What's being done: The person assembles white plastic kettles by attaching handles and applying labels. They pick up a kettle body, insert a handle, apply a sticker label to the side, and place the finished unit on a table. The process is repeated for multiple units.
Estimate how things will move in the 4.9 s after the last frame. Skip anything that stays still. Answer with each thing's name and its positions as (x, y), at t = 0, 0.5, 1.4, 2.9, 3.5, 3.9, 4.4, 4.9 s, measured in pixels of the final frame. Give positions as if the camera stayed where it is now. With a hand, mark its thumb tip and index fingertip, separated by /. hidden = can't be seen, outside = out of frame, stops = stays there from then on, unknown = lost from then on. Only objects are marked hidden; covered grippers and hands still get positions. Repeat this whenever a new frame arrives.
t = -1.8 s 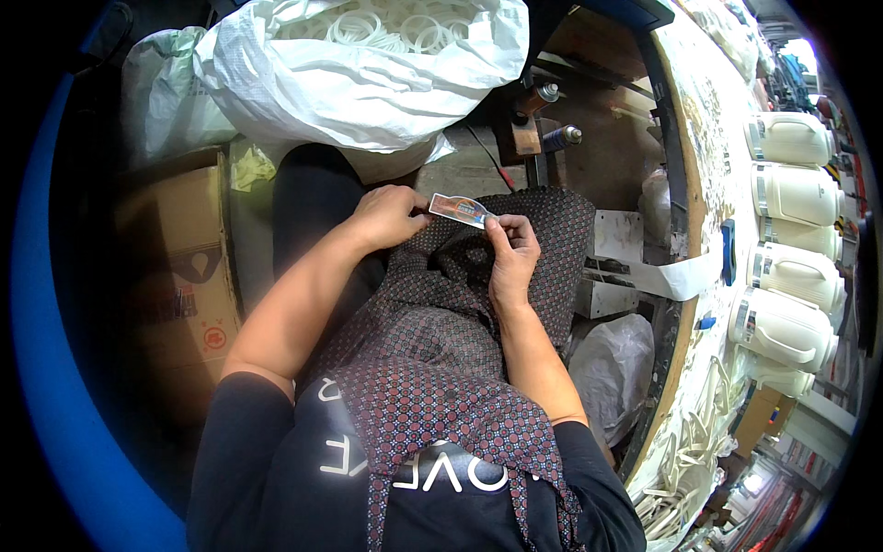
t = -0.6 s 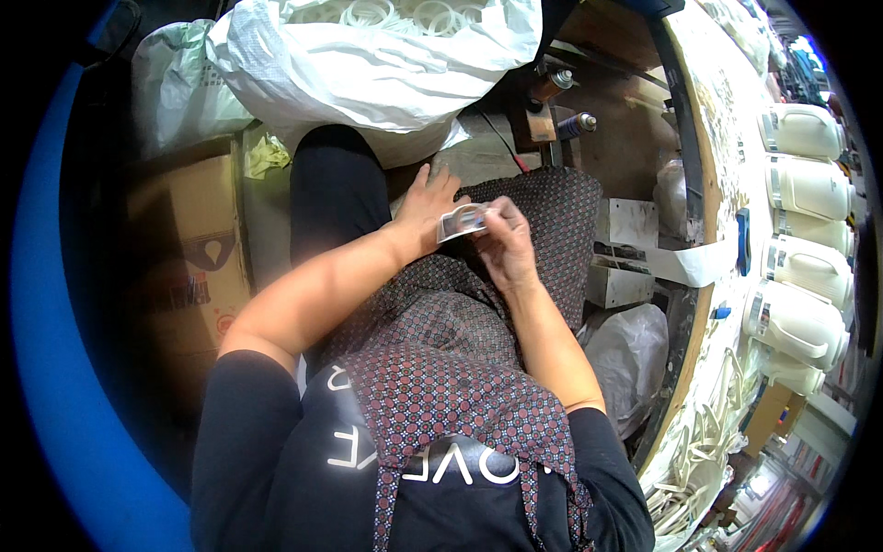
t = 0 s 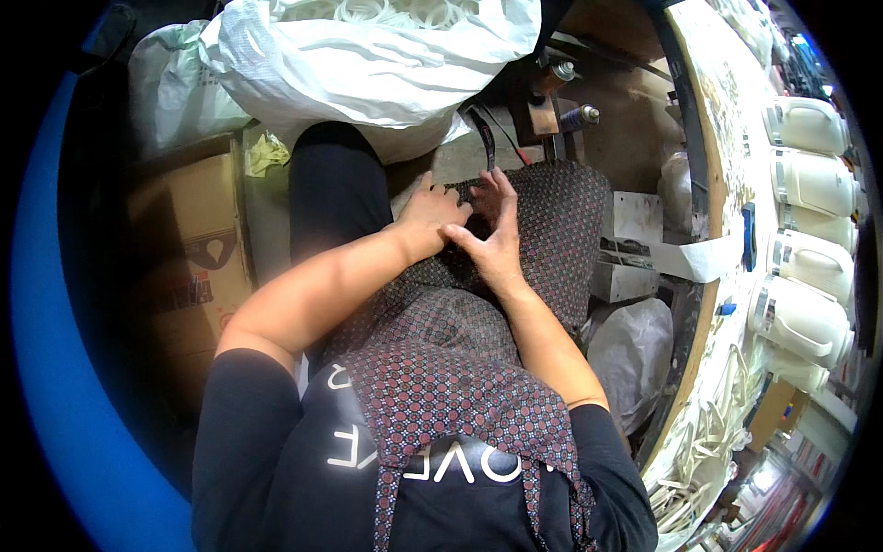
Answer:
printed sticker label: (484, 138) (485, 139) hidden hidden (466, 199) (432, 192) (568, 205) hidden
white plastic kettle body: hidden hidden hidden (146, 322) (146, 322) (183, 255) (120, 241) hidden
left hand: (454, 224)/(456, 213) (458, 236)/(453, 234) (459, 238)/(468, 233) (460, 232)/(461, 225) (246, 150)/(233, 128) (212, 240)/(198, 236) (98, 261)/(88, 289) outside
right hand: (444, 229)/(496, 170) (444, 230)/(484, 169) (449, 222)/(478, 172) (478, 206)/(512, 168) (491, 206)/(496, 208) (457, 199)/(462, 197) (531, 173)/(557, 118) unknown

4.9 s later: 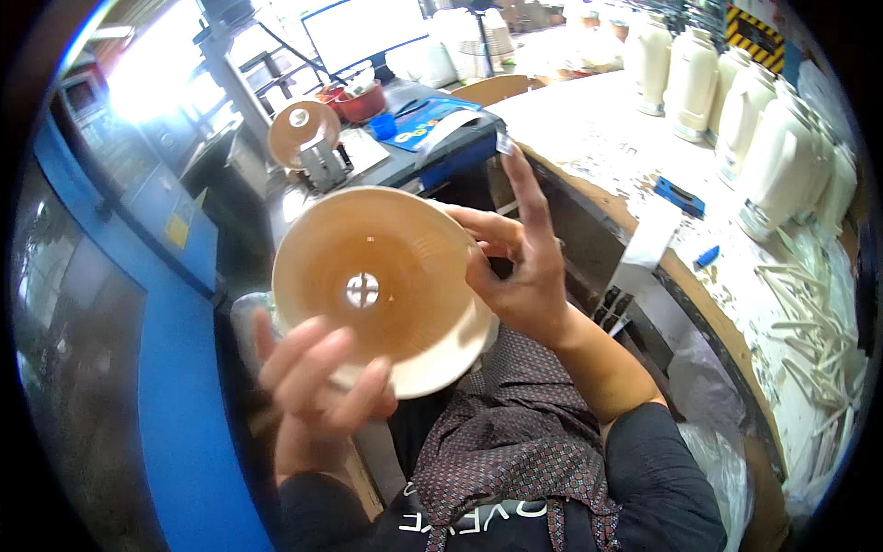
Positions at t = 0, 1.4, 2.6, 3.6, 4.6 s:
printed sticker label: (502, 141) (473, 355) (471, 373) hidden hidden
white plastic kettle body: (382, 291) (440, 309) (443, 314) (503, 331) (397, 304)
left hand: (389, 390)/(365, 371) (463, 399)/(440, 364) (453, 380)/(444, 386) (396, 291)/(389, 212) (415, 334)/(370, 201)
right hand: (460, 253)/(505, 150) (489, 354)/(493, 347) (490, 368)/(496, 365) (412, 289)/(421, 261) (400, 318)/(404, 288)

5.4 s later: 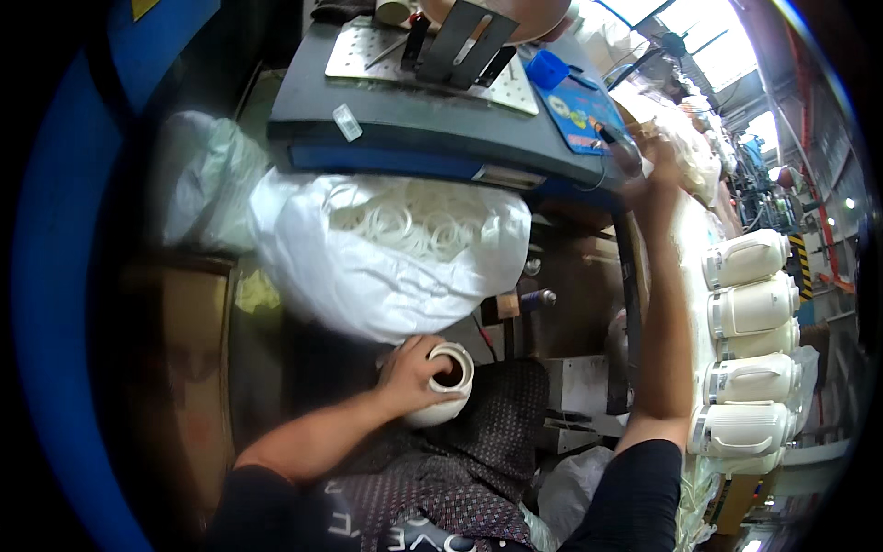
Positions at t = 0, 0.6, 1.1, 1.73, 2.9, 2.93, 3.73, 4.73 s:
white plastic kettle body: (435, 386) (427, 387) (501, 468) (498, 468) outside (217, 9) outside outside
white plastic kettle body: (497, 17) (497, 17) (497, 17) hidden outside outside (304, 354) (382, 348)
white sealing ring: (624, 156) (540, 335) (568, 503) hidden hidden hidden hidden hidden
left hand: (456, 398)/(445, 372) (438, 402)/(429, 378) (532, 533)/(603, 462) (537, 526)/(546, 507) (246, 71)/(251, 48) (227, 99)/(231, 76) (262, 377)/(303, 344) (326, 223)/(333, 199)
right hand: (616, 159)/(619, 151) (518, 356)/(537, 352) (555, 522)/(573, 511) (546, 537)/(549, 533) (538, 7)/(544, 2) (528, 7)/(536, 1) (438, 477)/(484, 418) outside

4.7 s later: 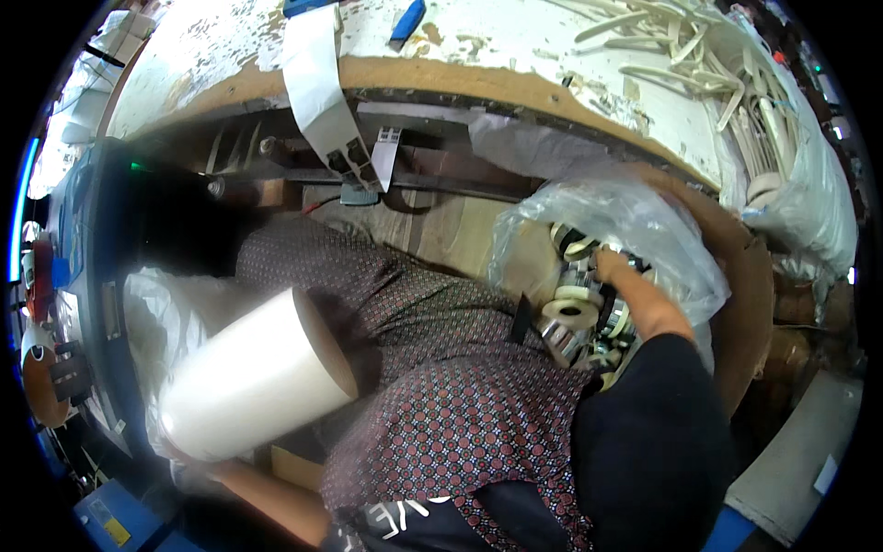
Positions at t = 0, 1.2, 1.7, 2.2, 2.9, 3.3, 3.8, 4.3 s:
white plastic kettle body: (255, 377) (273, 437) (265, 403) (271, 383) (221, 439) (221, 399) (222, 427) (278, 448)
round kettle base with metallic band: hidden (346, 253) (311, 275) (182, 332) (218, 356) (237, 284) (221, 341) hidden
left hand: (166, 436)/(164, 416) (244, 532)/(227, 501) (244, 511)/(231, 484) (246, 498)/(231, 463) (240, 536)/(210, 507) (227, 507)/(212, 479) (228, 509)/(212, 486) outside
right hand: (587, 273)/(594, 255) (337, 214)/(330, 226) (357, 326)/(308, 294) (234, 386)/(192, 309) (235, 374)/(221, 331) (206, 268)/(222, 245) (223, 362)/(210, 301) (234, 337)/(243, 343)

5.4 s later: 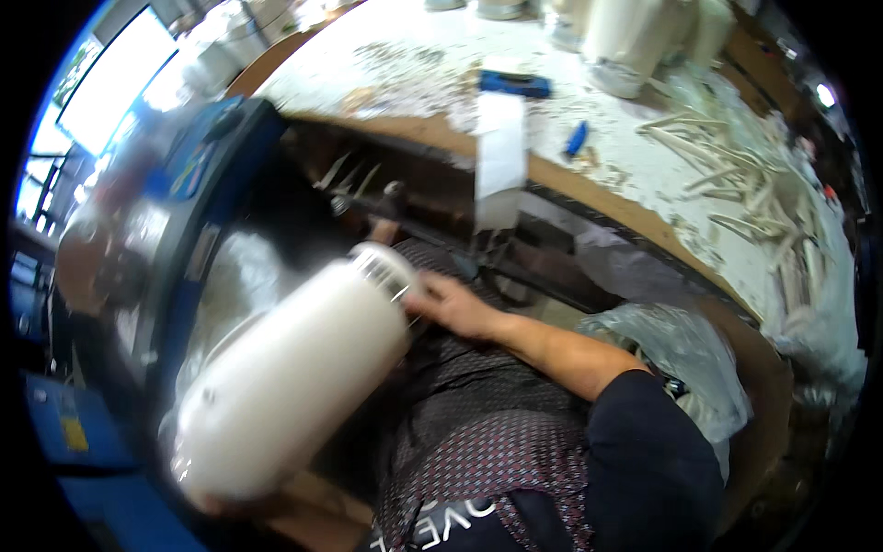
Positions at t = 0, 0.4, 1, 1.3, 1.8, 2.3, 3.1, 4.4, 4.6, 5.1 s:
white plastic kettle body: (287, 386) (323, 396) (334, 410) (268, 446) (337, 354) (328, 340) (345, 340) (240, 427) (296, 424) (315, 437)
round kettle base with metallic band: (390, 280) (394, 315) (401, 383) (407, 424) (438, 423) (420, 403) (435, 409) hidden hidden hidden
white U-shaped carry handle: hidden hidden (692, 170) (679, 137) (624, 53) (433, 150) (457, 242) (438, 137) (359, 216) (361, 218)
left hand: (243, 494)/(189, 473) (294, 437)/(276, 437) (311, 432)/(296, 440) (148, 482)/(121, 421) (222, 277)/(234, 279) (230, 280)/(232, 283) (229, 277)/(246, 267) (218, 434)/(208, 446) (310, 446)/(283, 457) (332, 485)/(272, 456)
right hand: (405, 300)/(401, 289) (694, 157)/(736, 160) (688, 159)/(690, 174) (723, 142)/(718, 147) (633, 132)/(635, 120) (527, 229)/(538, 247) (511, 286)/(522, 303) (484, 209)/(490, 243) (423, 237)/(433, 277) (409, 244)/(415, 288)

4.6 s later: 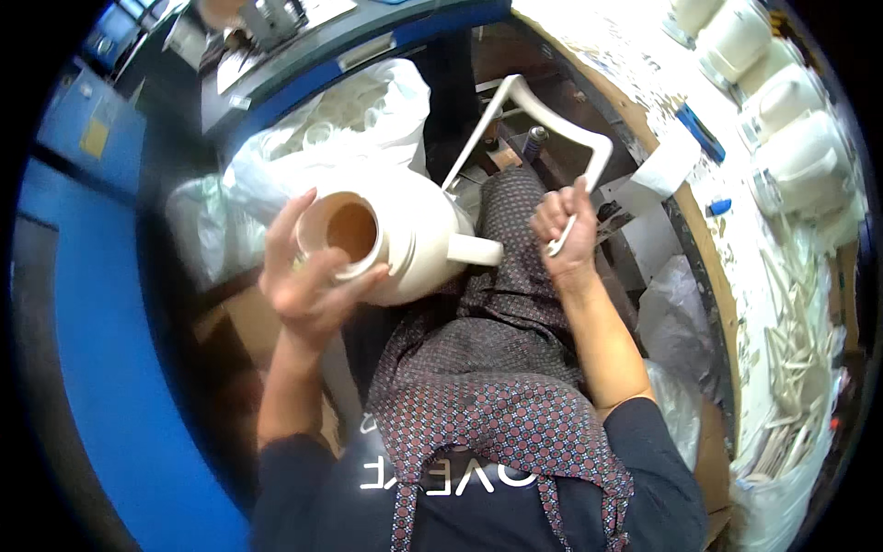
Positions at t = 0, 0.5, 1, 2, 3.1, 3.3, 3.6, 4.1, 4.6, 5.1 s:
white plastic kettle body: (386, 235) (436, 251) (454, 256) (355, 243) (417, 300) (760, 194) (824, 126) (801, 129) stops
round kettle base with metallic band: hidden hidden hidden hidden hidden (573, 351) (760, 153) (755, 158) (760, 152) (760, 152)
white U-shaped carry handle: (556, 121) (559, 124) (519, 92) (443, 112) (131, 153) (420, 207) hidden hidden hidden hidden
left hand: (381, 265)/(341, 258) (391, 314)/(348, 243) (449, 333)/(380, 296) (402, 156)/(422, 152) (289, 166)/(328, 168) (443, 180)/(456, 172) (480, 216)/(487, 214) (461, 270)/(463, 268) (467, 276)/(465, 268) (469, 278)/(465, 267)
right hand: (591, 177)/(575, 213) (577, 173)/(557, 209) (530, 177)/(492, 203) (498, 211)/(501, 144) (453, 272)/(449, 229) (701, 185)/(674, 194) (814, 121)/(809, 121) (771, 118)/(783, 130) (675, 206)/(680, 201) (631, 233)/(642, 241)

